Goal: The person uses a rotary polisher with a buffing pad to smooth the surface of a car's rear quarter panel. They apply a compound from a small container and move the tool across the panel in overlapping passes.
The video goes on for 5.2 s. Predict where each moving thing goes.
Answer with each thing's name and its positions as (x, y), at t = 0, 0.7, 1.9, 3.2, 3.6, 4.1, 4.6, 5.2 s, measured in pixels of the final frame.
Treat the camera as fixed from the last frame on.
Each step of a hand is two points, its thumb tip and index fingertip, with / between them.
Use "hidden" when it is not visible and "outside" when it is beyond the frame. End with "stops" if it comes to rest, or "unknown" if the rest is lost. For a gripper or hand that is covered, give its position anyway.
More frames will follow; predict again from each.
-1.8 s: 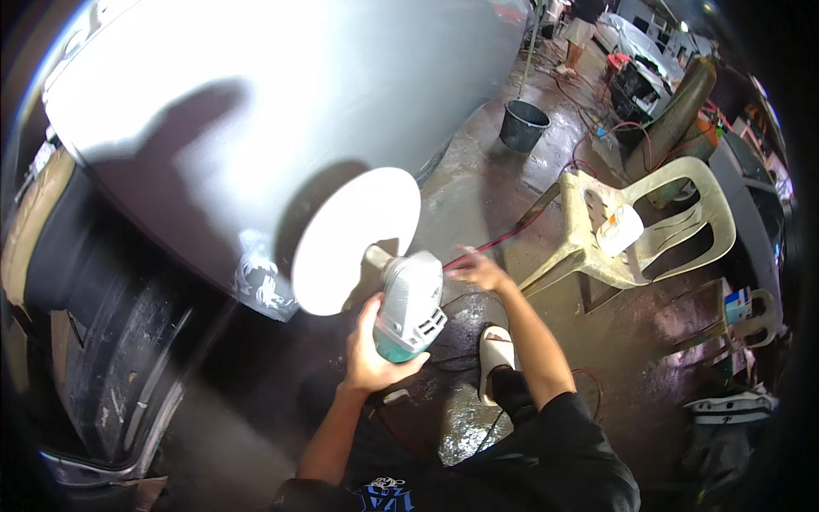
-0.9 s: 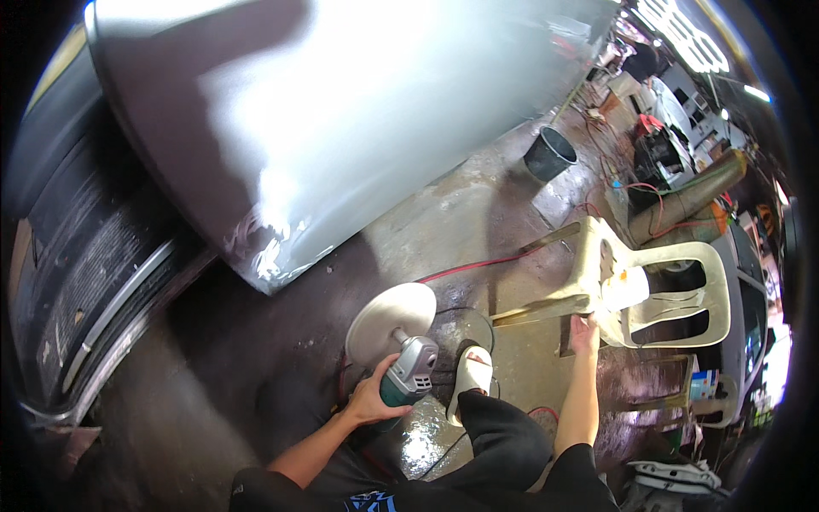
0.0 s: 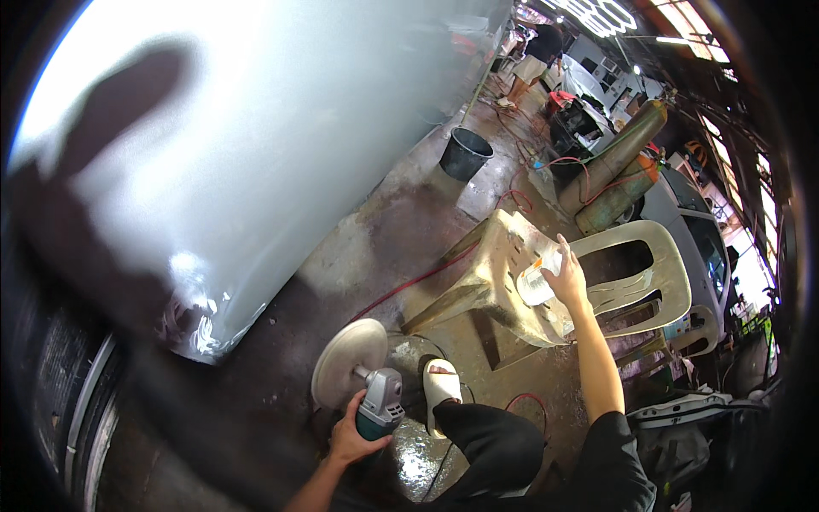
teal rotary polisher with wool buffing pad: (372, 393) (365, 394) (363, 400) (354, 399) (342, 398) (327, 403) (341, 403) (343, 390)
left hand: (391, 440)/(360, 392) (386, 441)/(355, 396) (386, 444)/(356, 398) (379, 433)/(343, 394) (359, 438)/(345, 427) (369, 438)/(326, 403) (374, 439)/(334, 403) (365, 438)/(341, 419)
right hand: (544, 270)/(562, 234) (534, 281)/(545, 258) (541, 272)/(553, 256) (349, 270)/(328, 275) (312, 303)/(286, 299) (350, 246)/(323, 248) (383, 228)/(359, 228) (308, 289)/(288, 282)

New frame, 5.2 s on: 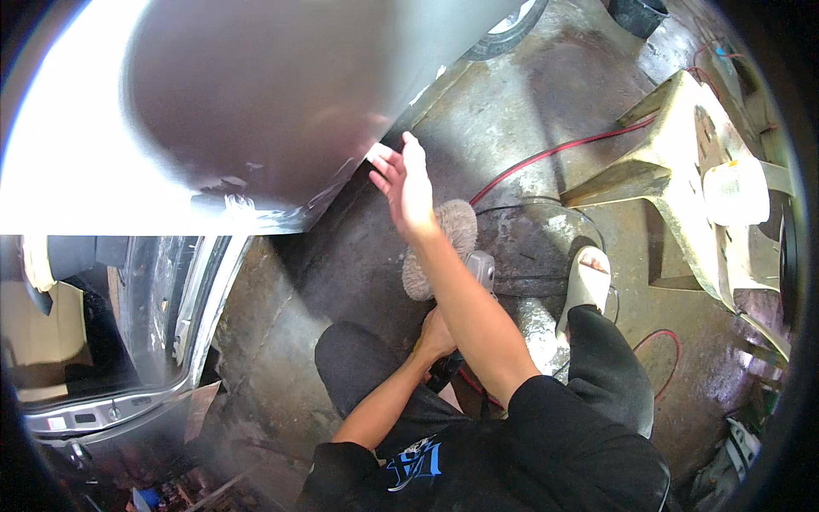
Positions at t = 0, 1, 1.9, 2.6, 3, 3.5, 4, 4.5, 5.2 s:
teal rotary polisher with wool buffing pad: (471, 264) (460, 269) (449, 273) (416, 321) (404, 324) (410, 318) (386, 289) (393, 309) (383, 316)
left hand: (476, 326)/(461, 297) (484, 315)/(445, 267) (491, 311)/(433, 277) (469, 365)/(400, 336) (466, 362)/(397, 342) (458, 357)/(395, 328) (428, 335)/(374, 300) (413, 363)/(380, 313) (401, 368)/(376, 319)
right hand: (416, 140)/(404, 133) (504, 48)/(480, 49) (562, 10)/(545, 13) (584, 26)/(578, 31) (581, 4)/(574, 9) (563, 19)/(554, 20) (539, 18)/(531, 24) (507, 66)/(509, 63) (446, 141)/(461, 135)

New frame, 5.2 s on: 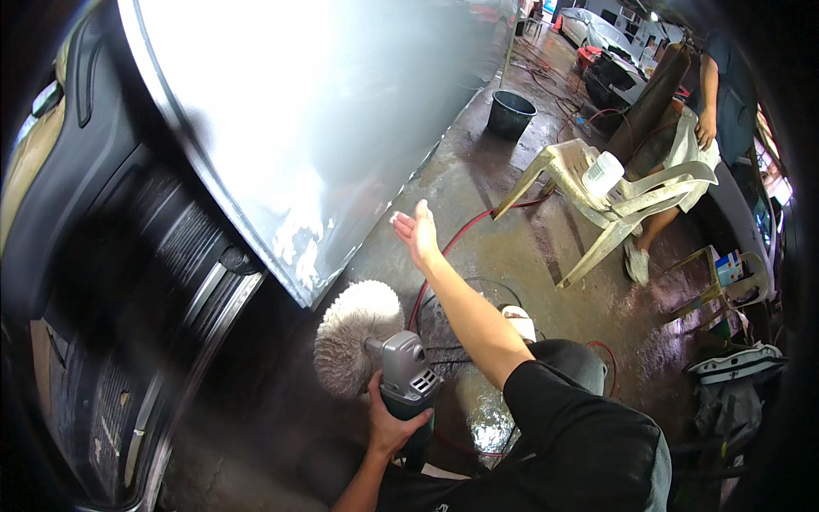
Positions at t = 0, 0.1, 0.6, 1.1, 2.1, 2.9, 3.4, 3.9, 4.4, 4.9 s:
teal rotary polisher with wool buffing pad: (393, 364) (395, 361) (397, 373) (406, 369) (423, 404) (355, 458) (100, 493) (336, 388) (226, 361) (310, 384)
left hand: (429, 411)/(384, 372) (431, 408)/(384, 369) (433, 418)/(393, 376) (455, 410)/(427, 364) (446, 486)/(434, 409) outside/(363, 439) unknown
right hand: (423, 199)/(420, 204) (410, 207)/(407, 208) (387, 248)/(383, 221) (240, 243)/(323, 132) (451, 279)/(376, 284) (444, 436)/(377, 422) outside/(271, 420) (303, 487)/(306, 463) outside/(255, 410) (274, 491)/(276, 457)

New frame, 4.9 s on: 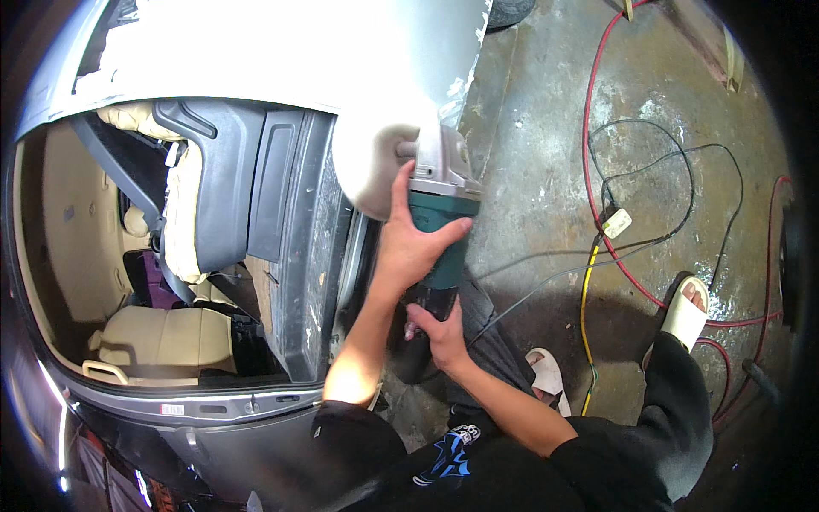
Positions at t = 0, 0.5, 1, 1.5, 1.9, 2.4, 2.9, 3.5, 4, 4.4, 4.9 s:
teal rotary polisher with wool buffing pad: (433, 198) (290, 174) (421, 193) (324, 144) (459, 178) (347, 153) (455, 186) (434, 129) (432, 141) (371, 160) (445, 187)
left hand: (464, 223)/(408, 165) (317, 181)/(250, 153) (447, 215)/(388, 155) (347, 138)/(298, 120) (487, 190)/(428, 140) (380, 165)/(317, 133) (481, 200)/(430, 150) (472, 138)/(420, 109) (462, 153)/(413, 120) (404, 164)/(359, 138) (469, 201)/(413, 141)
right hand: (407, 309)/(424, 283) (319, 318)/(353, 236) (388, 307)/(405, 281) (343, 289)/(382, 206) (428, 276)/(440, 263) (358, 292)/(385, 226) (426, 281)/(436, 260) (428, 245)/(437, 213) (415, 251)/(430, 223) (380, 280)/(405, 222) (414, 283)/(425, 270)

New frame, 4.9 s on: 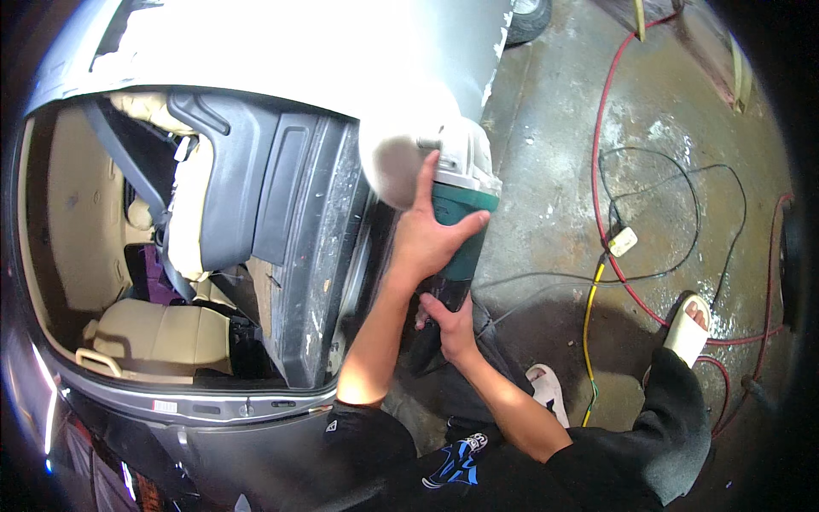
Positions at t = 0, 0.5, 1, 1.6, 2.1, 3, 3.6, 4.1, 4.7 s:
teal rotary polisher with wool buffing pad: (456, 201) (272, 116) (450, 200) (254, 166) (336, 207) (486, 163) (297, 91) (504, 142) (330, 125)
left hand: (479, 216)/(426, 154) (235, 129)/(223, 127) (473, 214)/(418, 153) (256, 167)/(225, 145) (377, 208)/(340, 165) (513, 173)/(453, 122) (311, 76)/(251, 78) (525, 150)/(471, 111) (353, 129)/(283, 110)
right hand: (421, 296)/(432, 283) (291, 296)/(336, 186) (413, 303)/(428, 284) (272, 330)/(324, 238) (335, 331)/(372, 278) (456, 261)/(462, 258) (335, 251)/(362, 166) (474, 225)/(478, 222) (355, 277)/(386, 196)

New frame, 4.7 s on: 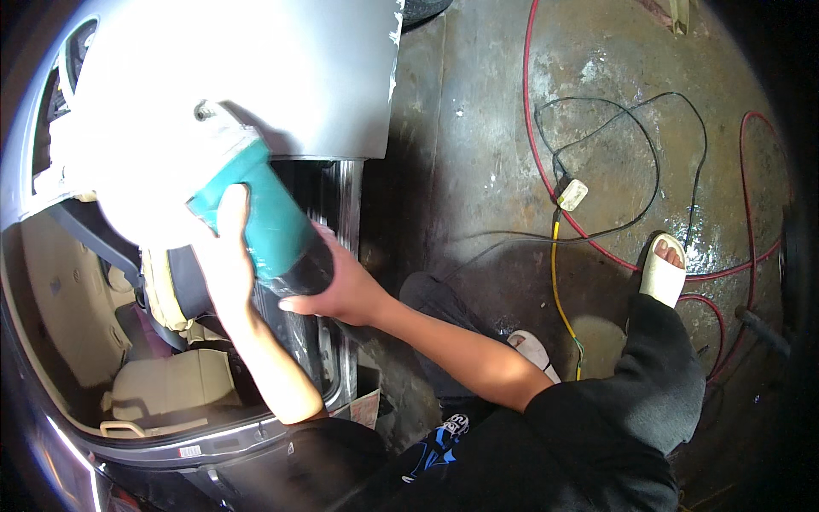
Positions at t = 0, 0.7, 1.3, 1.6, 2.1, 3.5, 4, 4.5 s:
teal rotary polisher with wool buffing pad: (230, 182) (284, 217) (382, 216) (354, 209) (182, 188) (393, 128) (274, 112) (252, 115)
left hand: (243, 186)/(192, 179) (320, 209)/(287, 181) (405, 224)/(348, 175) (378, 219)/(325, 181) (162, 193)/(168, 184) (425, 123)/(357, 95) (292, 99)/(245, 91) (269, 99)/(225, 88)
right hand: (289, 306)/(304, 222) (313, 315)/(337, 261) (364, 311)/(371, 302) (351, 315)/(363, 289) (241, 312)/(263, 211) (413, 217)/(419, 211) (350, 223)/(368, 215) (332, 226)/(355, 215)

